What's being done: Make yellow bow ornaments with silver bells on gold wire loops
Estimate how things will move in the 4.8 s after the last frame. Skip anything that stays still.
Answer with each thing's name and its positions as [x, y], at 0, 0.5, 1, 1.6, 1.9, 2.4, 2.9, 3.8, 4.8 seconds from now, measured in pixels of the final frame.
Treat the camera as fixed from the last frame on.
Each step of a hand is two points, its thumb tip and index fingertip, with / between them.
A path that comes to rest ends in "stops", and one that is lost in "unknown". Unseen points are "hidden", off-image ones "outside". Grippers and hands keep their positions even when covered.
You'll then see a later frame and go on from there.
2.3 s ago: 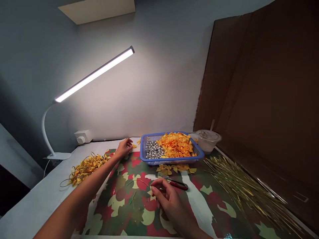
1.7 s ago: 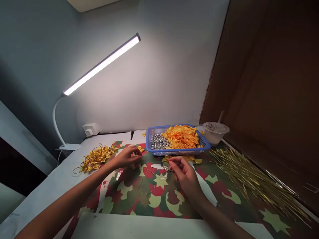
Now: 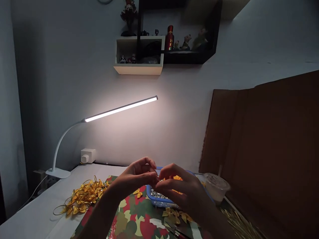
thin gold wire: [157, 181] [157, 191] [160, 178] [157, 174] [157, 173] [156, 178] [158, 180] [158, 174] [153, 164]
left hand: [156, 173]/[154, 170] [154, 190]/[154, 176] [158, 178]/[156, 168] [157, 174]/[156, 166] [155, 173]/[154, 165] [157, 176]/[156, 166] [157, 179]/[156, 169] [156, 176]/[152, 164] [153, 165]/[148, 155]
right hand: [155, 188]/[151, 194] [157, 195]/[160, 199] [162, 173]/[163, 169] [162, 167]/[163, 168] [160, 169]/[160, 168] [158, 179]/[157, 185] [158, 178]/[161, 181] [162, 169]/[165, 168] [158, 179]/[148, 158]

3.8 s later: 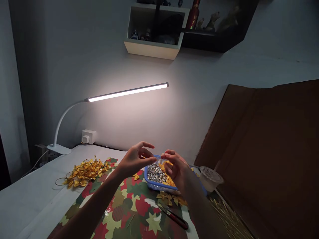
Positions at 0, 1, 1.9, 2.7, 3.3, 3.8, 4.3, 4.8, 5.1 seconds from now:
thin gold wire: [159, 159] [155, 149] [157, 154] [159, 156] [162, 155] [163, 157] [166, 157] stops
left hand: [158, 160]/[155, 149] [156, 150]/[151, 141] [157, 153]/[151, 142] [159, 156]/[154, 146] [161, 155]/[157, 146] [167, 161]/[160, 149] [168, 164]/[165, 152] [164, 160]/[163, 154] [159, 154]/[158, 150]
right hand: [165, 154]/[167, 154] [159, 164]/[151, 143] [160, 156]/[164, 142] [160, 157]/[164, 155] [164, 153]/[170, 152] [164, 153]/[170, 151] [169, 152]/[175, 150] [176, 149]/[182, 147] [178, 152]/[181, 146]

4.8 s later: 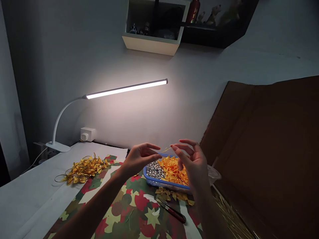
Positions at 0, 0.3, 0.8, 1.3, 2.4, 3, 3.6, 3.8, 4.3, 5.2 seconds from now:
thin gold wire: [166, 149] [164, 151] [154, 151] [152, 154] [156, 156] [159, 158] [162, 157] [161, 159] [161, 159] [163, 162]
left hand: [162, 156]/[161, 151] [157, 151]/[156, 147] [154, 148]/[154, 146] [152, 147]/[153, 146] [153, 153]/[154, 153] [160, 158]/[154, 160] [160, 158]/[154, 161] [160, 158]/[155, 161] [159, 158]/[155, 162] [162, 164]/[157, 166]
right hand: [173, 145]/[180, 143] [176, 149]/[179, 142] [158, 155]/[154, 152] [154, 158]/[153, 163] [161, 156]/[162, 160] [161, 157]/[162, 162] [168, 156]/[165, 156] [165, 162]/[164, 160] [165, 162]/[162, 165] [168, 162]/[163, 163]

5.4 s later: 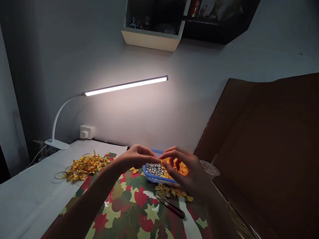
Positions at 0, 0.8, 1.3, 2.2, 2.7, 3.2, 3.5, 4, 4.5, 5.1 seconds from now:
left hand: [162, 162]/[157, 164] [161, 160]/[156, 163] [161, 161]/[156, 162] [162, 161]/[156, 164] [162, 162]/[156, 164] [164, 171]/[163, 166] [167, 166]/[166, 165] [167, 162]/[161, 165] [166, 160]/[159, 162] [167, 163]/[159, 166]
right hand: [164, 162]/[161, 164] [166, 163]/[164, 163] [168, 159]/[168, 164] [167, 165]/[166, 167] [169, 164]/[170, 165] [168, 161]/[171, 162] [166, 162]/[171, 164] [166, 161]/[171, 163] [168, 162]/[170, 163] [172, 160]/[170, 161]

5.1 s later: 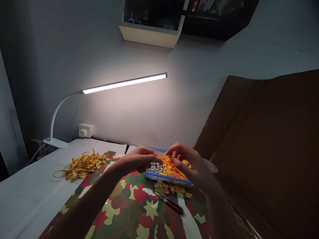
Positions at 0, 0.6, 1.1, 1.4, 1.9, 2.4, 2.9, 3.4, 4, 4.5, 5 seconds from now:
thin gold wire: [165, 156] [163, 152] [166, 149] stops
left hand: [165, 161]/[157, 164] [162, 151]/[159, 156] [160, 149]/[162, 151] stops
right hand: [170, 157]/[168, 159] [164, 163]/[164, 153] [171, 149]/[171, 147] [168, 151]/[173, 150] [166, 153]/[169, 152] [168, 153]/[171, 153] [169, 155]/[172, 152] [169, 152]/[171, 153] [171, 153]/[174, 152] [171, 152]/[174, 151] [168, 152]/[171, 149]

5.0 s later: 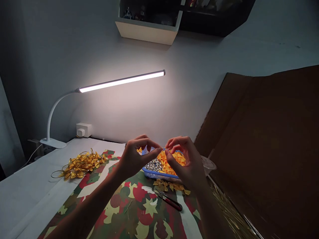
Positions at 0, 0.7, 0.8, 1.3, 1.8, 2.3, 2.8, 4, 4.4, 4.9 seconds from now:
thin gold wire: [164, 149] [164, 149] [164, 148] [164, 147] [164, 148] [162, 147] [161, 148] [158, 165] stops
left hand: [160, 148]/[161, 152] [160, 148]/[161, 152] [160, 148]/[161, 151] [159, 146]/[159, 149] [159, 146]/[159, 148] [159, 146]/[158, 148] [150, 147]/[146, 152] [155, 163]/[149, 164] stops
right hand: [167, 151]/[169, 148] [168, 151]/[171, 148] [168, 152]/[171, 148] [168, 153]/[171, 147] [170, 150]/[172, 143] [166, 150]/[166, 149] [169, 150]/[167, 153] [162, 173]/[160, 176] stops

